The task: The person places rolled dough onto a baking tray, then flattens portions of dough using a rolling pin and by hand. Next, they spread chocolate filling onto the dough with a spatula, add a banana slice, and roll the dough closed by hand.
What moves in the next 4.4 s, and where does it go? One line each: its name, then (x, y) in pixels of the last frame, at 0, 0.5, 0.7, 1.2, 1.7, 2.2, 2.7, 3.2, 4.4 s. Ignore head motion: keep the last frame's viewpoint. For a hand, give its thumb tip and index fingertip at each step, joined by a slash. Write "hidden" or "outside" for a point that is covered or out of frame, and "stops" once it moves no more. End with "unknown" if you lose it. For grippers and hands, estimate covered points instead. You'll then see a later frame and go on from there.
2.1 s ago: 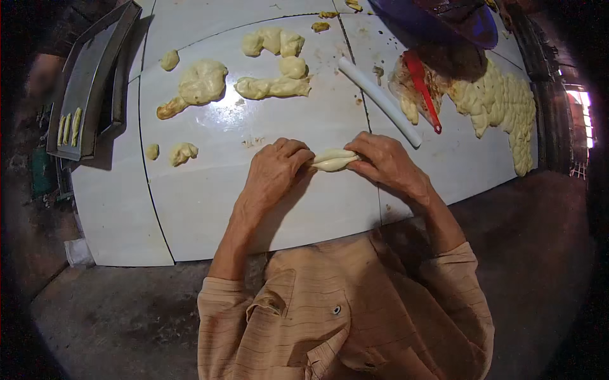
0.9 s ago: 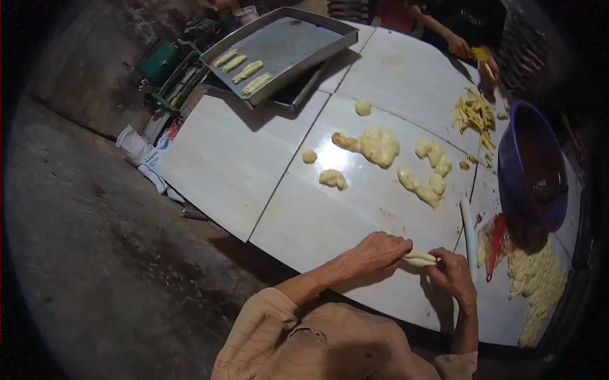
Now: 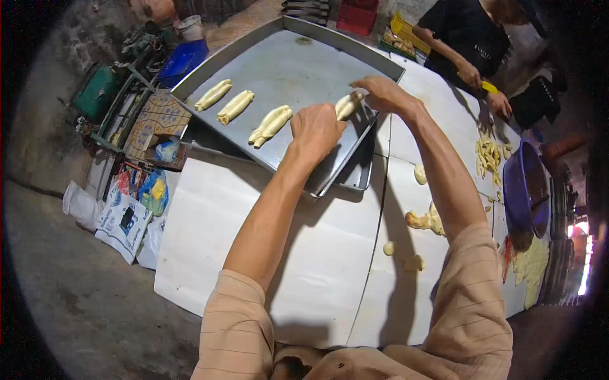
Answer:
left hand: (343, 125)/(329, 117) (330, 120)/(324, 116) (332, 129)/(323, 105) (226, 297)/(207, 279) (254, 342)/(241, 328) (329, 314)/(324, 298) (368, 301)/(368, 287) (394, 269)/(395, 252) (467, 287)/(469, 280)
right hand: (365, 93)/(350, 80) (341, 101)/(335, 93) (357, 107)/(349, 91) (338, 343)/(331, 314) (421, 300)/(440, 279) (445, 310)/(452, 293) (472, 274)/(476, 269) (477, 262)/(486, 251) (520, 269)/(514, 275)

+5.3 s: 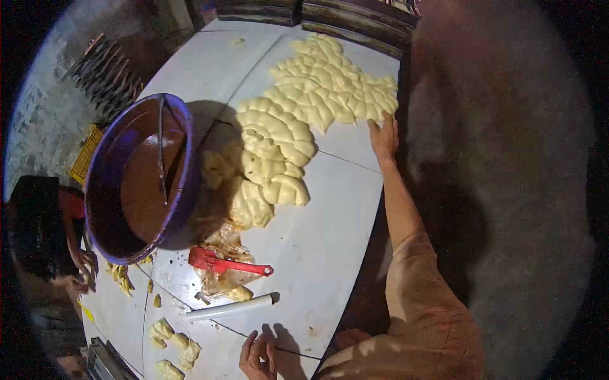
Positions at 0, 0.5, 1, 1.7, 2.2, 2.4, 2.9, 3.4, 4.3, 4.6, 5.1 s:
clump of dough portions: (381, 107) (381, 107) (382, 105) (389, 113) (419, 180) (419, 200) (217, 377) outside outside outside outside
left hand: (265, 343)/(261, 334) (307, 316)/(304, 305) (393, 164)/(379, 157) (385, 112)/(375, 120) (411, 182)/(411, 180) (426, 218)/(416, 210) outside/(213, 371) outside outside outside outside
right hand: (370, 120)/(383, 111) (385, 110)/(391, 109) (387, 93)/(392, 94) (382, 107)/(379, 110) (425, 172)/(413, 167) (422, 200)/(398, 194) (221, 370)/(213, 355) outside outside outside outside

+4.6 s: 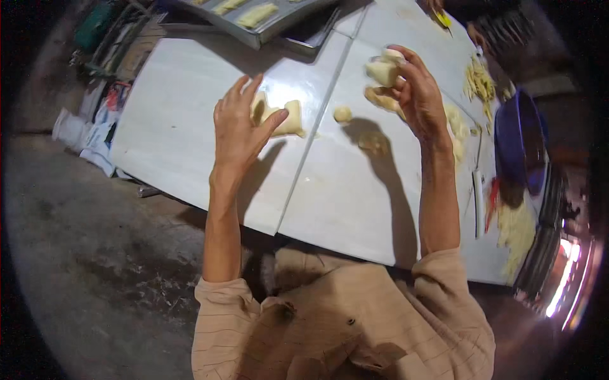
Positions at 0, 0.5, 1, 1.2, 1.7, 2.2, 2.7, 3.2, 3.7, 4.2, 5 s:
clump of dough portions: (279, 117) (266, 124) stops
small dough portion: (385, 69) (289, 182) (359, 210) (402, 214) (398, 220) (388, 212) (394, 218) stops
white rolling pin: (479, 204) (479, 204) (479, 204) (479, 204) (479, 204) (479, 204) (470, 200) (444, 212) (436, 209) (392, 226) (412, 205)
left hand: (287, 114)/(261, 79) (284, 180)/(278, 160) (354, 217)/(342, 174) (390, 222)/(380, 175) (380, 210)/(387, 180) (369, 246)/(378, 216) (371, 248)/(379, 218) (357, 185)/(350, 150) (353, 192)/(357, 165) (366, 222)/(373, 196) (398, 184)/(408, 149)
right hand: (395, 63)/(383, 51) (314, 233)/(322, 194) (403, 219)/(414, 199) (393, 212)/(395, 193) (391, 221)/(396, 219) (370, 242)/(385, 205) (462, 209)/(473, 203) (441, 215)/(449, 205) (432, 221)/(440, 208) (394, 229)/(405, 207) (406, 218)/(414, 196)

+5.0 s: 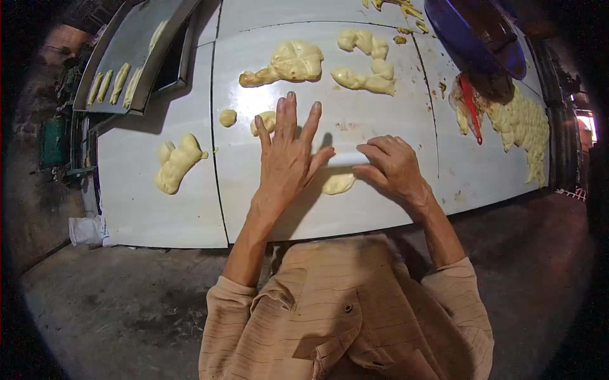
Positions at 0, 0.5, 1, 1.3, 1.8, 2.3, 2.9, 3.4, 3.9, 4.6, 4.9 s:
small dough portion: (265, 123) (265, 123) (265, 123) (265, 123) (265, 123) (271, 123) (389, 164) (384, 160) (394, 158) stops
white rolling pin: (344, 159) (342, 205) (335, 174) (333, 141) (376, 108) (385, 114) (385, 114) (393, 116) (396, 150) (388, 129) (395, 141)
left hand: (325, 143)/(311, 102) (337, 215)/(323, 182) (315, 165)/(304, 137) (306, 105)/(297, 80) (231, 153)/(221, 138) (233, 173)/(228, 165) (378, 200)/(379, 169) (396, 201)/(389, 166) (382, 188)/(377, 157) (374, 100)/(361, 62) (384, 128)/(371, 88)
right hand: (360, 172)/(358, 144) (356, 206)/(356, 182) (350, 168)/(348, 138) (348, 109)/(353, 82) (385, 121)/(389, 103) (275, 127)/(268, 114) (395, 190)/(397, 151) (401, 170)/(404, 139) (414, 161)/(414, 140) (398, 130)/(397, 102) (404, 153)/(404, 132)

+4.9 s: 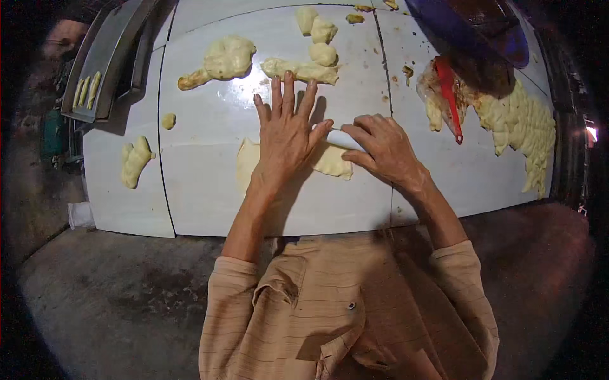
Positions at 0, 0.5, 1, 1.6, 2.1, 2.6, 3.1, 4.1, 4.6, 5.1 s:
small dough portion: (251, 167) (251, 167) (251, 167) (251, 167) (251, 167) (251, 167) (251, 167) (263, 173) stops
small dough portion: (332, 160) (332, 160) (332, 160) (332, 160) (332, 160) (336, 163) (327, 148) (331, 154) stops
white rolling pin: (337, 139) (331, 160) (339, 194) (337, 122) (372, 95) (376, 102) stops
left hand: (329, 124)/(311, 80) (316, 120)/(298, 86) (325, 196)/(311, 163) (318, 78)/(296, 49) (300, 115)/(283, 82) (341, 152)/(313, 114) (358, 217)/(332, 177) (285, 168)/(261, 134) (276, 192)/(253, 158) (277, 219)/(257, 192)
right hand: (349, 152)/(349, 129) (344, 147)/(343, 115) (356, 198)/(352, 175) (352, 82)/(361, 56) (384, 117)/(388, 94) (333, 156)/(331, 113) (348, 222)/(346, 175) (293, 177)/(281, 146) (364, 130)/(372, 107) (452, 109)/(457, 107)

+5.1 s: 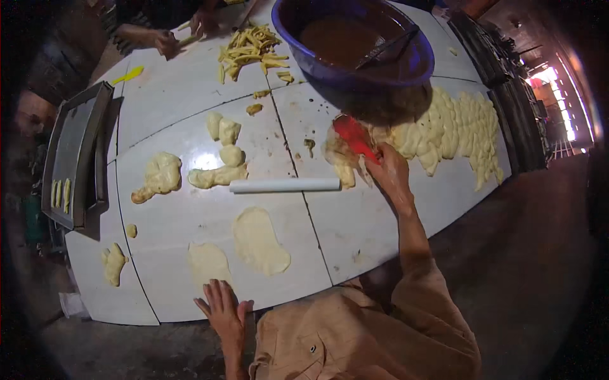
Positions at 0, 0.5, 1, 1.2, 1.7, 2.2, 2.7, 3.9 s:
red spatula: (360, 142) (369, 59) (346, 78) (355, 77) (353, 73) (293, 234) (294, 239) (368, 67)
left hand: (242, 298)/(219, 279) (252, 296)/(225, 283) (254, 300)/(229, 283) (252, 298)/(227, 284) (251, 297)/(225, 284) (259, 288)/(237, 275) (260, 288)/(238, 274) (248, 302)/(219, 293)
right hand: (373, 155)/(379, 151) (385, 67)/(384, 59) (357, 76)/(352, 69) (364, 74)/(360, 72) (369, 72)/(364, 73) (308, 227)/(302, 219) (315, 235)/(310, 229) (373, 65)/(375, 60)

